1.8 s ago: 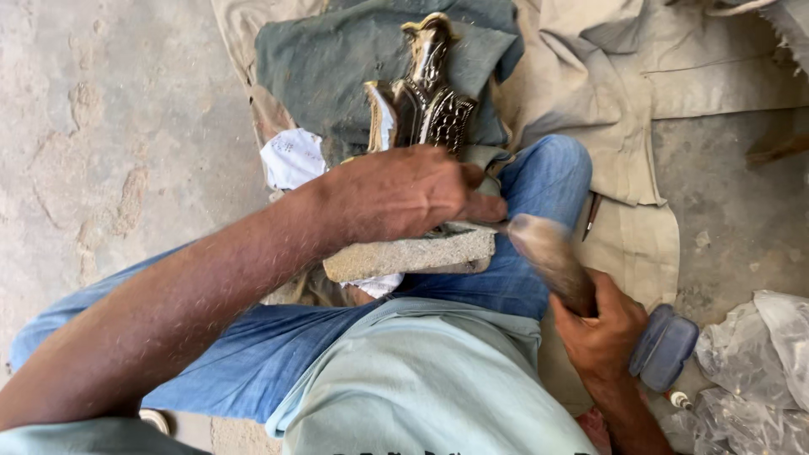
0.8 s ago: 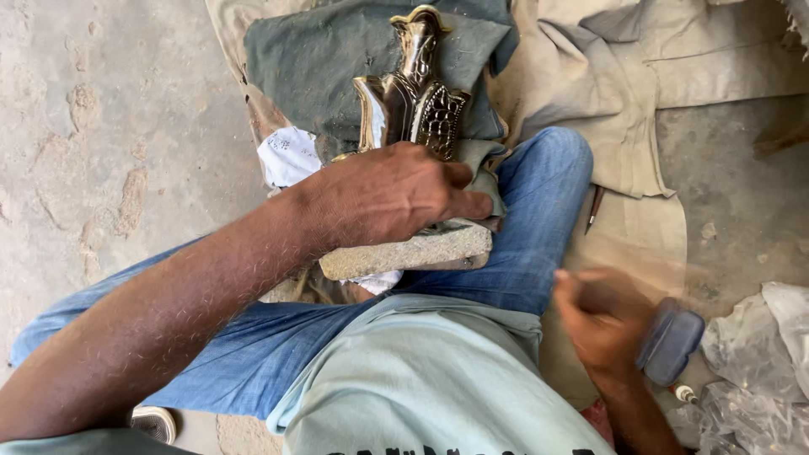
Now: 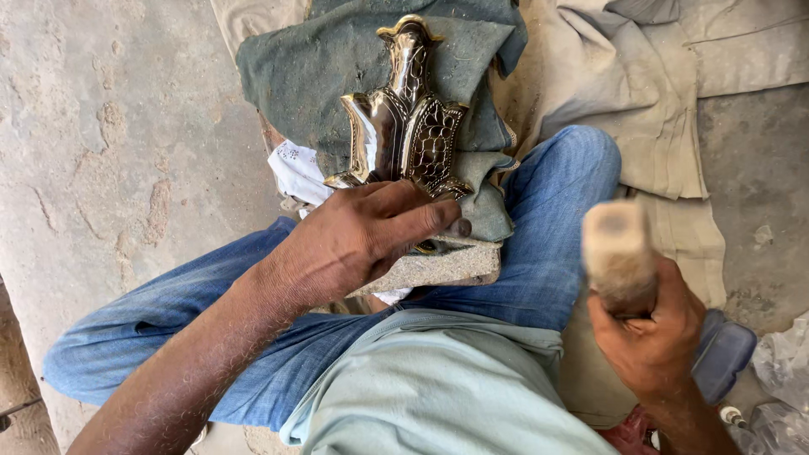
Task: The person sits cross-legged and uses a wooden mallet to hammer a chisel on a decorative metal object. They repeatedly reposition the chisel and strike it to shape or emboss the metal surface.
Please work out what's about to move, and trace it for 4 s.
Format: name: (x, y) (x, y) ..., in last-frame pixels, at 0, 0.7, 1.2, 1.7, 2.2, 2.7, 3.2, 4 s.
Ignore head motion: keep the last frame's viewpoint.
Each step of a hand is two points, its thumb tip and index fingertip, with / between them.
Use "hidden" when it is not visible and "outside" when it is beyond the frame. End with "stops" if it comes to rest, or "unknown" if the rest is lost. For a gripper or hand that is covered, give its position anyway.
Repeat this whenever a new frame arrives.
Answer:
wooden mallet stick: (622, 263) (626, 226) (637, 218) (657, 255) (621, 248) (609, 240) (663, 251) (596, 248)
small steel chisel: (453, 227) (419, 154) (503, 178) (520, 194) (520, 194) (516, 193) (509, 200) (499, 202)
left hand: (417, 239)/(455, 199) (421, 199)/(425, 146) (487, 203)/(521, 158) (491, 218)/(544, 186) (493, 214)/(549, 185) (492, 212)/(541, 188) (486, 218)/(531, 192) (484, 201)/(510, 193)
right hand: (587, 282)/(611, 258) (566, 271)/(584, 236) (569, 271)/(590, 249) (579, 281)/(598, 272) (584, 287)/(600, 276) (586, 280)/(606, 262) (592, 280)/(610, 261) (583, 277)/(595, 271)

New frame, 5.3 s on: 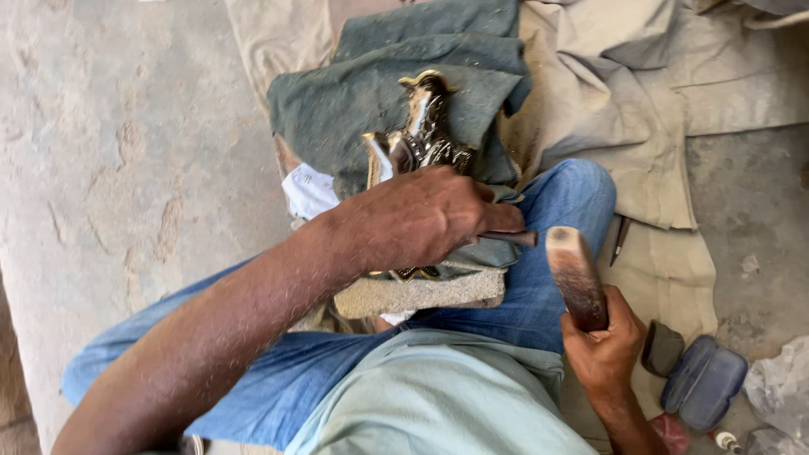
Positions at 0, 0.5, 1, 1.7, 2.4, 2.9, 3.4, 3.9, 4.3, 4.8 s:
wooden mallet stick: (578, 281) (626, 290) (667, 303) (636, 285) (582, 274) (564, 282) (583, 291) (608, 284) (673, 329) (530, 263)
small steel chisel: (506, 236) (502, 234) (506, 232) (500, 239) (487, 241) (481, 244) (475, 242) (470, 242) (465, 246) (461, 239)
left hand: (483, 216)/(525, 222) (491, 219)/(519, 219) (480, 214)/(518, 220) (482, 209)/(514, 216) (465, 217)/(504, 217) (457, 213)/(498, 220) (449, 225)/(486, 225) (439, 222)/(481, 222) (436, 223)/(479, 222) (439, 234)/(475, 225)
right hand: (571, 309)/(584, 293) (574, 304)/(589, 300) (570, 303)/(584, 298) (562, 309)/(578, 295) (563, 306)/(578, 295) (558, 304)/(578, 293) (566, 305)/(586, 296) (568, 301)/(587, 294) (565, 303)/(588, 302) (537, 310)/(552, 289)

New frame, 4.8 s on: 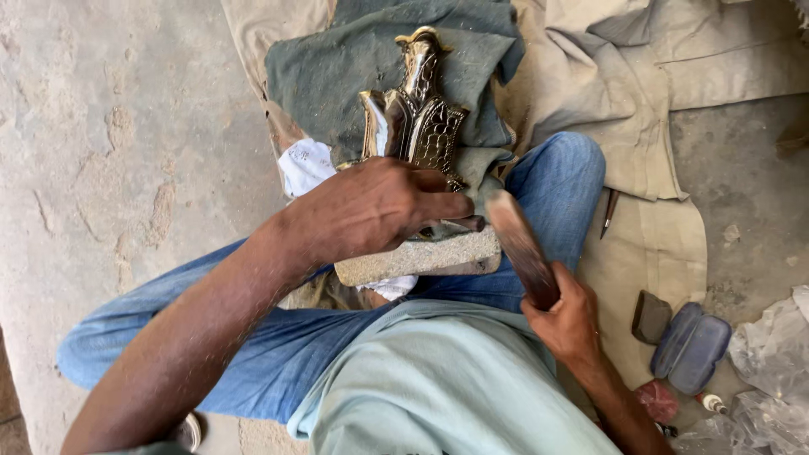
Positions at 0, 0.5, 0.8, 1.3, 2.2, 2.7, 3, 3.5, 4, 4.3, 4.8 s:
wooden mallet stick: (522, 253) (556, 255) (561, 263) (664, 250) (617, 236) (677, 124) (712, 40) outside outside outside (554, 20)
small steel chisel: (459, 224) (439, 167) (515, 180) (482, 147) (343, 148) (436, 48) (449, 33) (452, 29) (450, 23) (449, 26) (453, 31)
left hand: (437, 219)/(472, 209) (452, 193)/(463, 160) (499, 200)/(529, 169) (478, 165)/(495, 139) (357, 174)/(347, 148) (439, 87)/(431, 46) (449, 73)/(449, 13) (450, 74)/(446, 14) (449, 70)/(446, 7) (449, 73)/(447, 14) (452, 77)/(449, 12)
right hand: (530, 299)/(544, 278) (532, 297)/(543, 280) (536, 301)/(547, 288) (586, 276)/(603, 272) (579, 249)/(592, 236) (619, 211)/(644, 161) (610, 170)/(630, 135) (669, 59)/(684, 15) (643, 38)/outside (652, 52)/outside (642, 68)/(632, 16)

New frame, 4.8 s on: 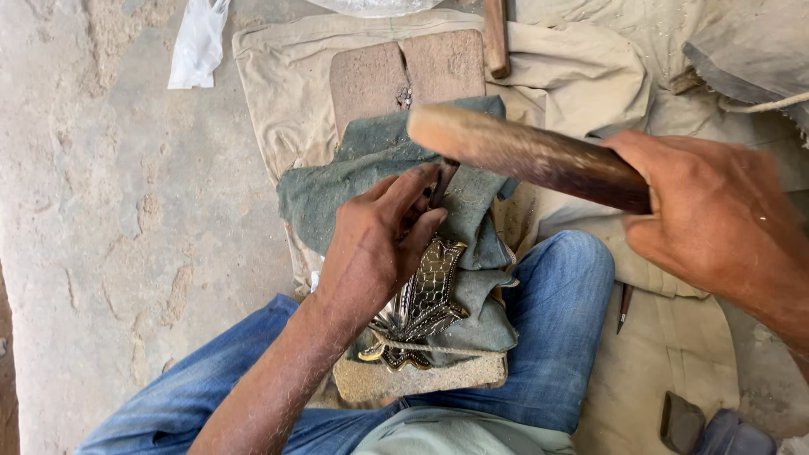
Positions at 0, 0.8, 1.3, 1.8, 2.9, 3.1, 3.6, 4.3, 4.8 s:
wooden mallet stick: (537, 158) (561, 132) (523, 152) (573, 114) (610, 156) (660, 195) (733, 249) (693, 240) (747, 215)
small steel chisel: (442, 182) (447, 184) (442, 184) (441, 191) (429, 203) (427, 188) (472, 217) (470, 226) (474, 219)
left hand: (442, 219)/(439, 167) (441, 223)/(441, 171) (441, 221)/(440, 170) (440, 229)/(442, 176) (434, 229)/(432, 181) (437, 231)/(436, 191) (458, 251)/(488, 204) (455, 256)/(490, 212) (457, 248)/(490, 204)
right hand: (618, 209)/(607, 165) (612, 192)/(602, 150) (607, 199)/(595, 164) (594, 199)/(586, 160) (685, 238)/(686, 215) (620, 269)/(632, 244) (631, 320)/(662, 270) (633, 310)/(660, 282) (662, 313)/(695, 290)

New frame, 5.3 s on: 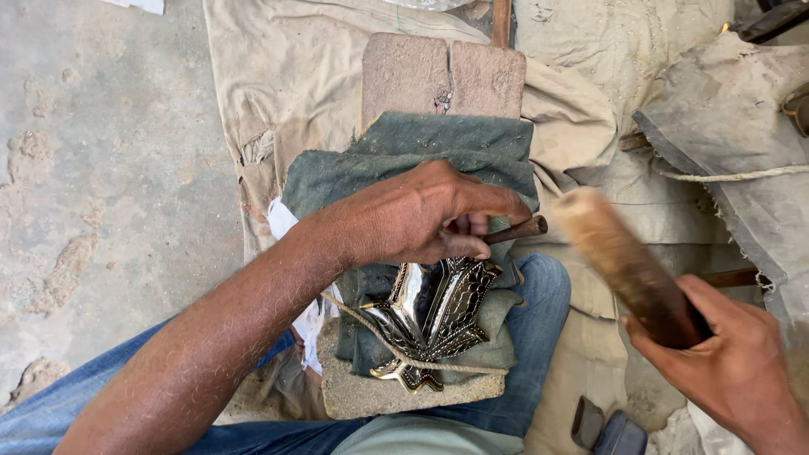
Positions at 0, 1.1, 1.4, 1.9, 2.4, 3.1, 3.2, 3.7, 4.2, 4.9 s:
wooden mallet stick: (632, 272) (710, 238) outside (728, 235) (700, 222) outside (784, 154) outside (655, 216) (515, 376)
small steel chisel: (512, 233) (499, 226) (502, 221) (499, 218) (498, 225) (483, 195) (485, 201) (481, 203) (393, 177) (368, 398)
thin rope loop: (412, 363) (412, 363) (412, 363) (412, 363) (412, 363) (412, 363) (412, 363) (412, 363) (412, 363) (446, 349)
left hand: (490, 261)/(533, 216) (486, 251)/(524, 201) (483, 248)/(523, 196) (481, 247)/(512, 198) (484, 248)/(513, 209) (477, 235)/(494, 174) (477, 235)/(495, 175) (474, 234)/(491, 186) (413, 221)/(408, 188) (392, 384)/(396, 357)
right hand: (635, 323)/(655, 304) (706, 303)/(708, 289) (716, 307)/(742, 297) (749, 303)/(758, 287) (735, 313)/(756, 287) (744, 267)/(801, 202) (745, 266)/(784, 217) (799, 225)/outside (622, 296)/(661, 233) (506, 361)/(514, 335)

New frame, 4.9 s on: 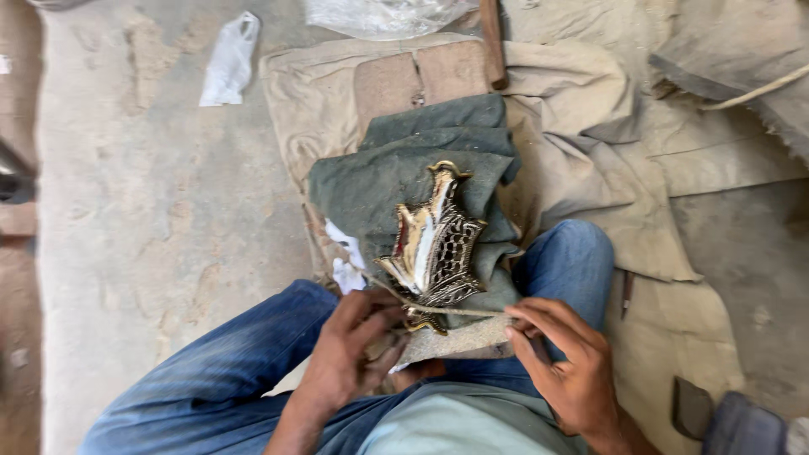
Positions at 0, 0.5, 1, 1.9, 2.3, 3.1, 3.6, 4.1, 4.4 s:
small steel chisel: (377, 346) (380, 329) (402, 333) (354, 257) (346, 263) (329, 272) (401, 290) (404, 253) (467, 175)
engraved brass vase: (432, 250) (432, 250) (432, 250) (449, 257) (438, 275) (446, 276) stops
thin rope loop: (442, 310) (443, 309) (425, 305) (418, 323) (418, 323) (439, 337) (463, 284) (450, 281) (468, 280)
grey-green cloth: (415, 200) (415, 200) (441, 217) (434, 232) (423, 247) (427, 239) stops
left hand: (400, 341)/(400, 314) (407, 332)/(390, 299) (396, 335)/(401, 313) (362, 254)/(366, 244) (358, 260)/(365, 254) (353, 279)/(352, 264) (409, 311)/(408, 277) (405, 267)/(412, 248) (475, 211)/(475, 194)
right hand: (512, 332)/(514, 304) (504, 334)/(511, 319) (451, 342)/(432, 313) (484, 268)/(483, 249) (495, 313)/(499, 281) (517, 346)/(523, 340) (470, 285)/(473, 267) (505, 266)/(501, 268) (534, 280)/(550, 248)

